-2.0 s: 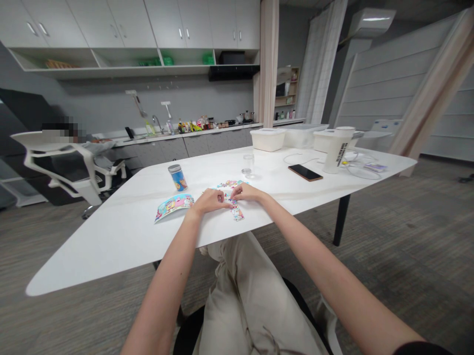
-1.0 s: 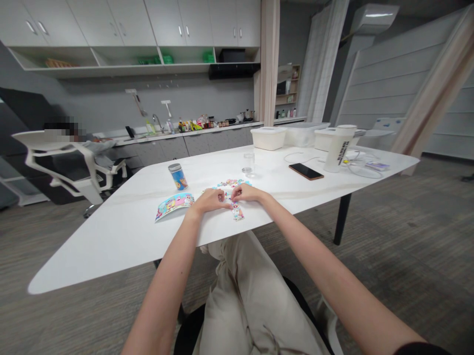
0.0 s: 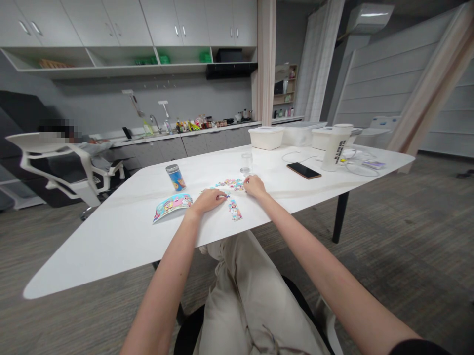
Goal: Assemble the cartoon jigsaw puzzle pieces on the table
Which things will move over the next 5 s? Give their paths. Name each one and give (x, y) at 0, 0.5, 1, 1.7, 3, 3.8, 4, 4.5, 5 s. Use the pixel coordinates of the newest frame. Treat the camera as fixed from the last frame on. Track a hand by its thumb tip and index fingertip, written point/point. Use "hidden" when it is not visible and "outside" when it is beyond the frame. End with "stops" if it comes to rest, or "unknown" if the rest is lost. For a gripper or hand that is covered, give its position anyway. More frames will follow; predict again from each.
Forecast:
left hand: (225, 198)/(227, 198) (220, 195)/(220, 193) (206, 196)/(210, 192) (212, 198)/(213, 196) (202, 196)/(207, 193) (206, 196)/(211, 193) stops

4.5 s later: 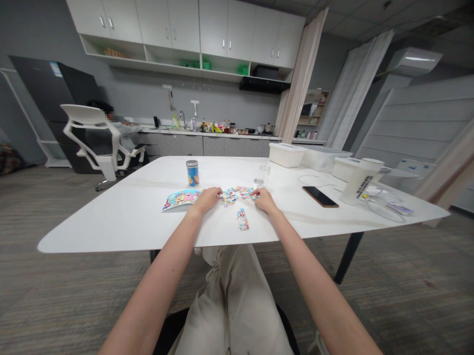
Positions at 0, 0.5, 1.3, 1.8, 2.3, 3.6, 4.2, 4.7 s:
left hand: (217, 197)/(222, 196) (219, 197)/(222, 197) (222, 197)/(224, 199) (222, 198)/(225, 198) (223, 198)/(224, 198) (238, 199)/(237, 199) stops
right hand: (258, 200)/(250, 196) (257, 199)/(250, 197) (254, 194)/(248, 193) (252, 195)/(250, 194) (254, 194)/(251, 193) (240, 200)/(240, 199) stops

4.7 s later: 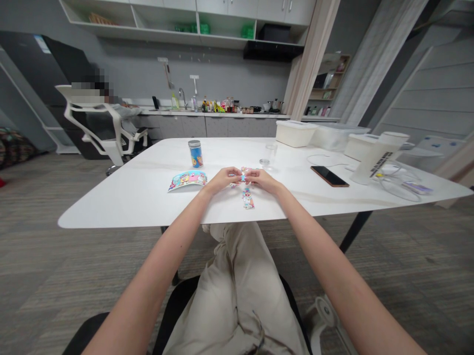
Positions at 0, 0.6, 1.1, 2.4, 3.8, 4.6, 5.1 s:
light blue puzzle piece: (243, 178) (244, 187) (246, 189) stops
left hand: (243, 179)/(242, 177) (240, 187)/(243, 186) (240, 188)/(243, 189) (243, 191)/(245, 193) (244, 192)/(244, 191) (237, 184)/(239, 185) (233, 182)/(236, 184)
right hand: (244, 180)/(244, 179) (245, 179)/(246, 179) (249, 188)/(249, 190) (250, 189)/(249, 191) (249, 182)/(251, 186) (263, 175)/(261, 175) (267, 178)/(266, 176)

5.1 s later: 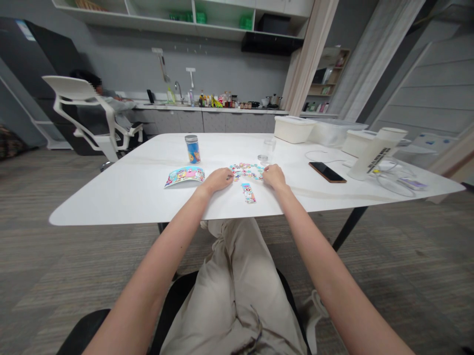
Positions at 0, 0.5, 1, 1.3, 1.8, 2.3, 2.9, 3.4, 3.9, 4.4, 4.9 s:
left hand: (231, 179)/(234, 180) (221, 176)/(223, 176) (226, 177)/(226, 180) (231, 180)/(228, 177) (221, 175)/(224, 178) (225, 177)/(230, 179) stops
right hand: (265, 174)/(264, 172) (262, 173)/(258, 170) (258, 175)/(252, 171) (255, 177)/(250, 174) (253, 174)/(248, 173) (250, 177)/(245, 178) (255, 177)/(246, 176) (254, 177)/(244, 176) (254, 178)/(245, 176) (249, 180)/(237, 180) (249, 178)/(240, 179)

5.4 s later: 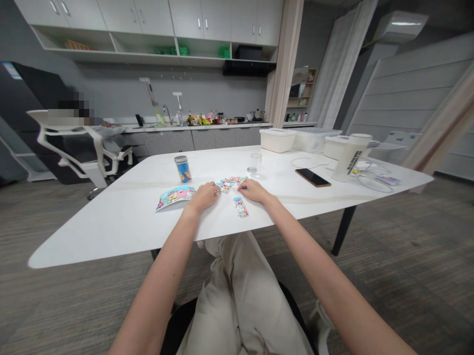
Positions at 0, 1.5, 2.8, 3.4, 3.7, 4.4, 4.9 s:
right hand: (241, 190)/(237, 192) (244, 191)/(239, 190) (245, 187)/(240, 186) (242, 188)/(240, 189) (246, 186)/(242, 185) (254, 187)/(246, 185) (255, 187)/(249, 184)

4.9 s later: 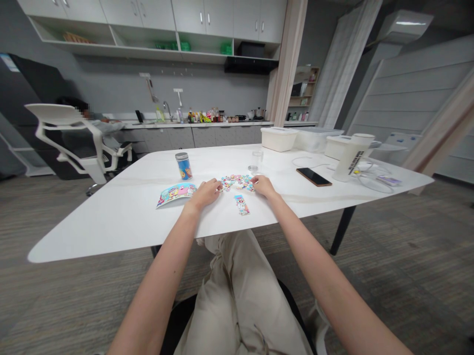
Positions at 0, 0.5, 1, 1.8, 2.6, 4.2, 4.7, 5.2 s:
turquoise puzzle piece: hidden hidden hidden hidden (224, 187) (235, 196) stops
left hand: (216, 192)/(221, 191) (208, 189)/(215, 187) (211, 189)/(218, 185) (213, 189)/(215, 187) (224, 189)/(223, 184) (233, 198)/(234, 198) stops

